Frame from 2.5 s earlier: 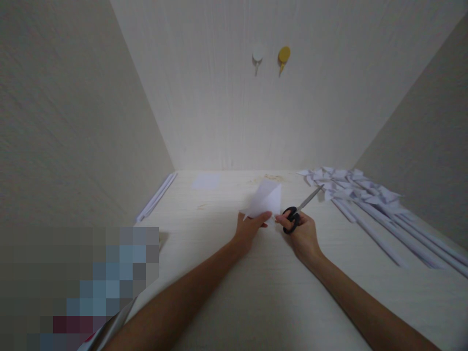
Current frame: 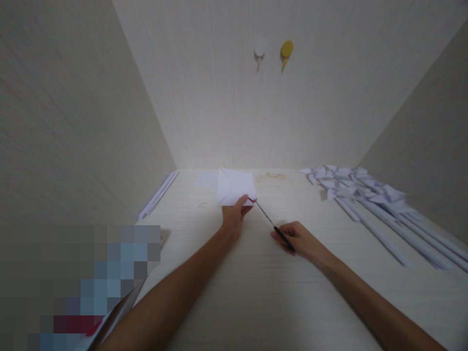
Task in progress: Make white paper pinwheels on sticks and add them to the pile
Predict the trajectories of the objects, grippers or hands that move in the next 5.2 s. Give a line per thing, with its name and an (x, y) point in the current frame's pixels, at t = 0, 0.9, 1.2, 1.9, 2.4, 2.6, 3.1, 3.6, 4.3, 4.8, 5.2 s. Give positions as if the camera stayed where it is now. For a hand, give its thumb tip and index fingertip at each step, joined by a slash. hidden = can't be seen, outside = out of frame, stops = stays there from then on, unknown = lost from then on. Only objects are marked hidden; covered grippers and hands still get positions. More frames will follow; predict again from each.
white paper square: (236, 186) (266, 198) (265, 197) (264, 197) (264, 197) (264, 201) (266, 202) (267, 199) (260, 196) stops
black-handled scissors: (274, 226) (296, 206) (297, 208) (295, 209) (293, 209) (292, 210) (317, 202) (300, 208) (291, 211) stops
left hand: (248, 196)/(246, 193) (273, 216)/(271, 208) (273, 215)/(269, 204) (271, 213)/(267, 203) (270, 212)/(266, 205) (255, 199)/(259, 197) (267, 209)/(264, 202) (268, 206)/(265, 199) (268, 208)/(264, 205) stops
right hand: (270, 235)/(287, 247) (279, 216)/(284, 219) (277, 221)/(285, 219) (275, 227)/(282, 223) (275, 225)/(283, 222) (274, 225)/(282, 223) (293, 208)/(299, 209) (278, 216)/(288, 221) (270, 225)/(276, 222) (270, 225)/(278, 222) (272, 221)/(280, 221)

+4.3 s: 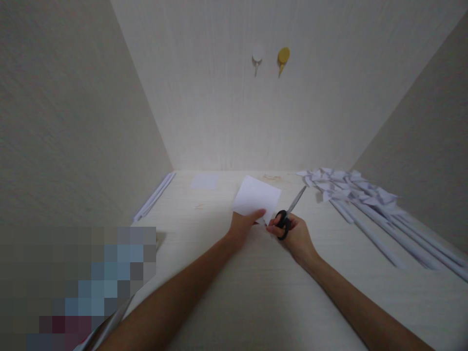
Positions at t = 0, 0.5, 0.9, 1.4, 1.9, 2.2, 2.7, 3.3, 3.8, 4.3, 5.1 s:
white paper square: (257, 199) (257, 199) (259, 199) (261, 199) (261, 200) (261, 200) (261, 202) (238, 194) (231, 194) stops
black-handled scissors: (287, 214) (289, 214) (290, 214) (290, 213) (289, 214) (289, 214) (290, 212) (279, 212) (271, 229) stops
left hand: (265, 210)/(261, 208) (266, 210)/(262, 208) (267, 211)/(264, 208) (268, 214)/(265, 206) (268, 214)/(265, 202) (269, 214)/(266, 204) (270, 216)/(266, 211) (252, 201)/(252, 202) (246, 198)/(246, 197) stops
right hand: (267, 228)/(273, 224) (266, 227)/(275, 224) (269, 223)/(276, 223) (268, 223)/(277, 224) (269, 223)/(277, 225) (268, 223)/(278, 224) (269, 224)/(279, 224) (273, 218)/(275, 230) (267, 239)/(282, 248) stops

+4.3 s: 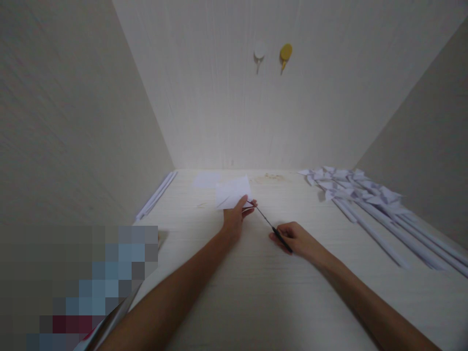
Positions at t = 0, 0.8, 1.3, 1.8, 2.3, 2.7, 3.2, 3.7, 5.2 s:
white paper square: (233, 192) (234, 193) (233, 193) (257, 199) (263, 201) (264, 201) (262, 201) (262, 200) (263, 196)
black-handled scissors: (273, 228) (272, 228) (273, 228) (295, 207) (294, 208) (291, 210) (291, 212) (291, 211) (302, 205)
left hand: (248, 197)/(248, 196) (249, 197)/(248, 196) (248, 197)/(247, 196) (267, 211)/(265, 209) (271, 216)/(268, 209) (272, 217)/(267, 208) (271, 216)/(267, 208) (272, 215)/(268, 213) (261, 205)/(260, 204)
right hand: (269, 238)/(285, 247) (268, 237)/(284, 247) (268, 237)/(284, 246) (276, 217)/(282, 219) (274, 223)/(282, 222) (273, 224)/(280, 224) (272, 227)/(280, 225) (273, 225)/(280, 223) (281, 215)/(286, 215)

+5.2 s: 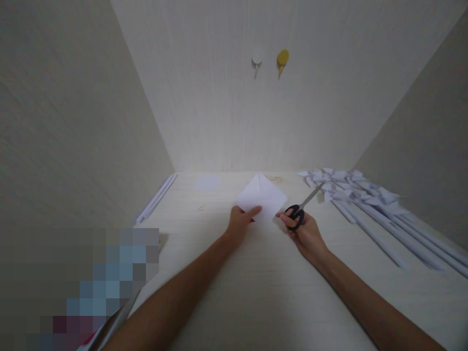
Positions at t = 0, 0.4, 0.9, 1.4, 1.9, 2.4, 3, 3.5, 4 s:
black-handled scissors: (301, 207) (295, 210) (301, 207) (296, 209) (296, 210) (290, 214) stops
left hand: (261, 207)/(259, 206) (271, 216)/(267, 206) (265, 209)/(265, 207) (272, 214)/(268, 207) (267, 211)/(264, 205) (267, 211)/(263, 205) (267, 211)/(264, 208) (269, 213)/(267, 208) (271, 213)/(266, 208)
right hand: (281, 217)/(286, 217) (275, 221)/(284, 223) (281, 216)/(287, 219) (279, 218)/(286, 221) (275, 223)/(281, 220) (269, 231)/(277, 226) (268, 231)/(276, 226) (270, 226)/(280, 226) (269, 224)/(279, 225)

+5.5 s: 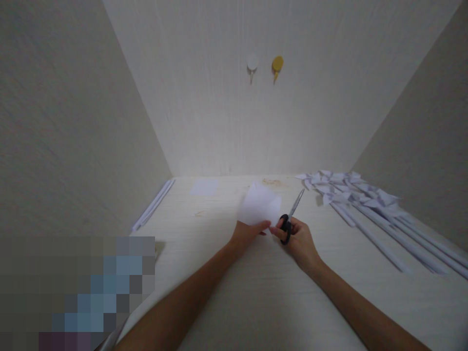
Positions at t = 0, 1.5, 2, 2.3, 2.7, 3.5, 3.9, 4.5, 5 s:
white paper square: (260, 207) (234, 201) (232, 200) (250, 204) (259, 209) (260, 209) (257, 209) (251, 205) (252, 205)
black-handled scissors: (290, 217) (277, 237) (277, 236) (293, 214) (293, 214) (291, 215) (291, 216) (289, 217) (289, 222)
left hand: (271, 222)/(267, 218) (249, 206)/(252, 207) (248, 205)/(249, 206) (263, 214)/(262, 216) (272, 223)/(270, 224) (271, 223)/(268, 221) (269, 220)/(266, 219) (263, 215)/(260, 215) (264, 216)/(260, 216)
right hand: (270, 228)/(279, 230) (273, 246)/(291, 257) (273, 247)/(291, 257) (276, 227)/(282, 229) (275, 228)/(281, 229) (274, 232)/(281, 230) (273, 231)/(280, 229) (295, 224)/(296, 222) (300, 229)/(297, 227)

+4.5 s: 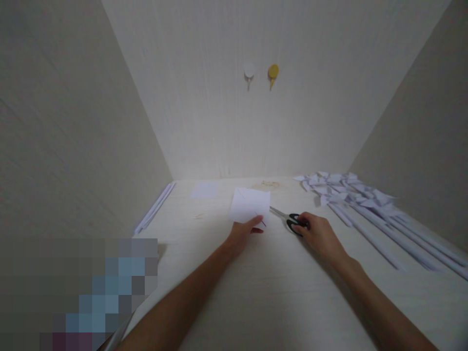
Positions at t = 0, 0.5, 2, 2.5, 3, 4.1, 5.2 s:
white paper square: (250, 207) (252, 207) (263, 211) (275, 223) (277, 225) (283, 214) (264, 214)
left hand: (262, 216)/(259, 216) (263, 218)/(260, 217) (253, 208)/(257, 209) (269, 224)/(268, 226) (270, 225)/(269, 227) (270, 223)/(268, 229) (262, 216)/(260, 214)
right hand: (294, 225)/(295, 223) (299, 229)/(295, 228) (273, 228)/(280, 237) (293, 212)/(293, 213) (295, 212)/(294, 215) (284, 218)/(282, 217) (272, 233)/(268, 229)

